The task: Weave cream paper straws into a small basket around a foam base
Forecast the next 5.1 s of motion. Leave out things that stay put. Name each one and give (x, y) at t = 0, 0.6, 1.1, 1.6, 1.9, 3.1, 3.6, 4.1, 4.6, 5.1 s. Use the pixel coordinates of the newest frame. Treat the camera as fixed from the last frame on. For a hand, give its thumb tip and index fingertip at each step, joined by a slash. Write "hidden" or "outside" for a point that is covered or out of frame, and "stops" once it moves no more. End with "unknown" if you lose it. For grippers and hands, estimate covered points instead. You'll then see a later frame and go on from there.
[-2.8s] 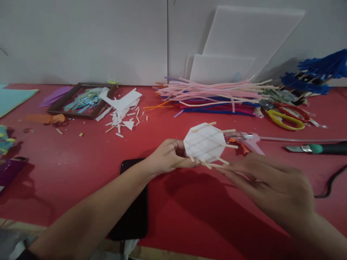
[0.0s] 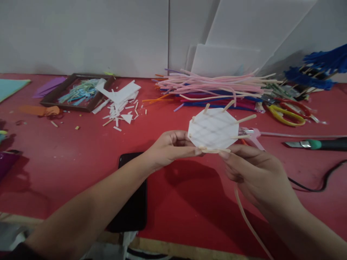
white octagonal foam base with upright straws: (214, 129) (213, 129) (213, 129) (212, 130) (210, 131) (209, 132) (210, 132) (207, 130) (197, 122) (192, 119)
long cream paper straw: (238, 198) (233, 197) (231, 197) (231, 198) (230, 198) (228, 199) (227, 200) (227, 200) (236, 193) (257, 188)
left hand: (205, 153)/(201, 148) (208, 155)/(195, 148) (209, 159)/(193, 148) (211, 161)/(203, 144) (212, 161)/(205, 147) (208, 156)/(200, 146) (210, 162)/(203, 145) (211, 159)/(203, 148) (202, 144)/(194, 138) (196, 141)/(188, 137)
right hand: (219, 152)/(221, 159) (214, 149)/(221, 157) (213, 151)/(220, 161) (211, 151)/(218, 161) (210, 151)/(216, 162) (208, 152)/(211, 157) (206, 153)/(206, 156) (206, 152)/(209, 158) (214, 149)/(213, 155) (223, 154)/(218, 153)

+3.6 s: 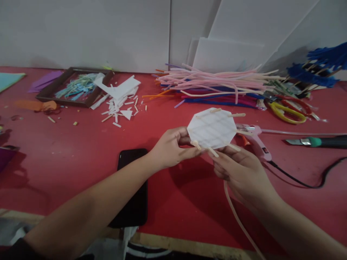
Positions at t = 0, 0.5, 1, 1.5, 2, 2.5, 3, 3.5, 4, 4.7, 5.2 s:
white octagonal foam base with upright straws: (212, 129) (209, 127) (198, 118) (193, 115) (198, 120) (200, 123) (206, 125) (209, 126) (213, 127) stops
long cream paper straw: (228, 196) (228, 196) (237, 189) (259, 185) (249, 202) (239, 215) (248, 208) (240, 200) (241, 201) (238, 204) (231, 202)
left hand: (212, 158)/(204, 141) (212, 155)/(204, 144) (203, 140)/(195, 134) (197, 138)/(189, 133) (195, 142)/(188, 139) (200, 146)/(193, 141) (203, 151)/(198, 145) (200, 151)/(200, 145) (209, 154)/(197, 150) (202, 155)/(199, 148) (201, 152)/(197, 148)
right hand: (208, 149)/(207, 153) (207, 148)/(210, 155) (216, 146)/(214, 152) (225, 150)/(219, 150) (219, 155)/(210, 148) (207, 160)/(200, 158) (206, 159)/(204, 162) (205, 156)/(205, 158) (207, 149)/(214, 159) (207, 155)/(207, 157) (209, 152)/(210, 159)

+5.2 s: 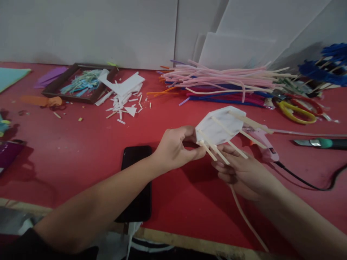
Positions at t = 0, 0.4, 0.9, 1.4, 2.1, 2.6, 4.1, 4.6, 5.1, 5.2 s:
white octagonal foam base with upright straws: (220, 126) (220, 129) (213, 124) (216, 123) (220, 123) (222, 123) (211, 124) (214, 128) (219, 126) (219, 125)
long cream paper straw: (237, 201) (238, 203) (236, 199) (236, 198) (234, 197) (234, 199) (216, 142) (218, 147) stops
left hand: (206, 150)/(202, 146) (206, 153)/(202, 148) (208, 149)/(204, 143) (217, 155)/(209, 141) (222, 158)/(207, 146) (222, 154)/(209, 144) (208, 142)/(203, 136) (211, 150)/(203, 143) (215, 154)/(209, 142) (216, 155)/(208, 143)
right hand: (215, 149)/(215, 158) (218, 146)/(221, 156) (213, 145)/(218, 152) (214, 142)/(218, 149) (217, 144)/(216, 150) (218, 142)/(217, 146) (224, 145)/(221, 145) (227, 150)/(224, 145) (226, 147)/(223, 143) (224, 147)/(222, 143)

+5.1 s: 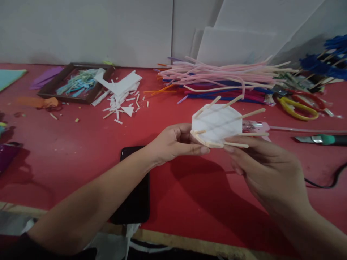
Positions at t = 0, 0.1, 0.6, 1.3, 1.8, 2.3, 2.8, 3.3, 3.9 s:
white octagonal foam base with upright straws: (217, 125) (217, 124) (218, 123) (217, 125) (216, 126) (215, 130) (211, 131) (198, 115) (206, 116)
long cream paper straw: (216, 146) (215, 146) (213, 147) (212, 146) (216, 147) (218, 151) (217, 149) (206, 154) (199, 187)
left hand: (213, 154)/(207, 141) (214, 155)/(206, 142) (217, 150)/(206, 146) (214, 149)/(207, 145) (214, 148)/(205, 142) (211, 154)/(207, 149) (209, 156)/(201, 154) (202, 137)/(197, 131) (207, 141)/(200, 137)
right hand: (224, 146)/(222, 142) (222, 146)/(221, 142) (224, 147)/(221, 142) (224, 147)/(221, 143) (226, 148)/(223, 143) (227, 150)/(220, 147) (224, 151)/(217, 145) (206, 160)/(208, 167) (188, 173)/(190, 179)

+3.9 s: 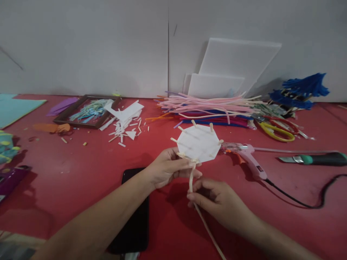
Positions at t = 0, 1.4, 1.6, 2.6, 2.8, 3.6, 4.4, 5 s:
white octagonal foam base with upright straws: (198, 143) (186, 137) (186, 137) (177, 134) (180, 136) (185, 137) stops
long cream paper straw: (198, 210) (162, 197) (162, 197) (165, 195) (165, 197) (167, 199) stops
pink hot glue gun: (245, 153) hidden (280, 128) (240, 165) (238, 166) (231, 170) (231, 163) (230, 170)
left hand: (200, 165)/(195, 160) (190, 155)/(185, 153) (189, 154)/(184, 152) (184, 148)/(177, 148) (186, 150)/(179, 148) (190, 153)/(185, 145) stops

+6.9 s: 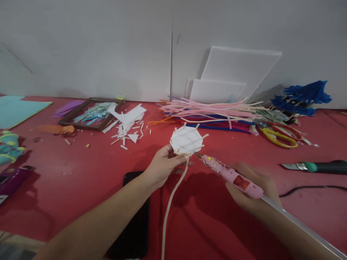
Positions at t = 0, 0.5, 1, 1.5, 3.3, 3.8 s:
white octagonal foam base with upright straws: (187, 141) (186, 140) (185, 140) (186, 141) (205, 156) (191, 140)
long cream paper straw: (169, 204) (169, 203) (169, 204) (171, 204) (171, 216) (185, 208)
pink hot glue gun: (232, 176) (233, 174) (231, 173) (229, 163) (223, 132) (264, 145)
left hand: (192, 155)/(186, 148) (191, 156)/(185, 147) (190, 156)/(184, 146) (188, 156)/(185, 148) (203, 177)/(200, 169) (195, 159)/(189, 156)
right hand: (232, 175)/(229, 179) (232, 175)/(230, 177) (234, 175)/(228, 171) (234, 169)/(230, 168) (225, 161)/(228, 144) (247, 155)/(247, 165)

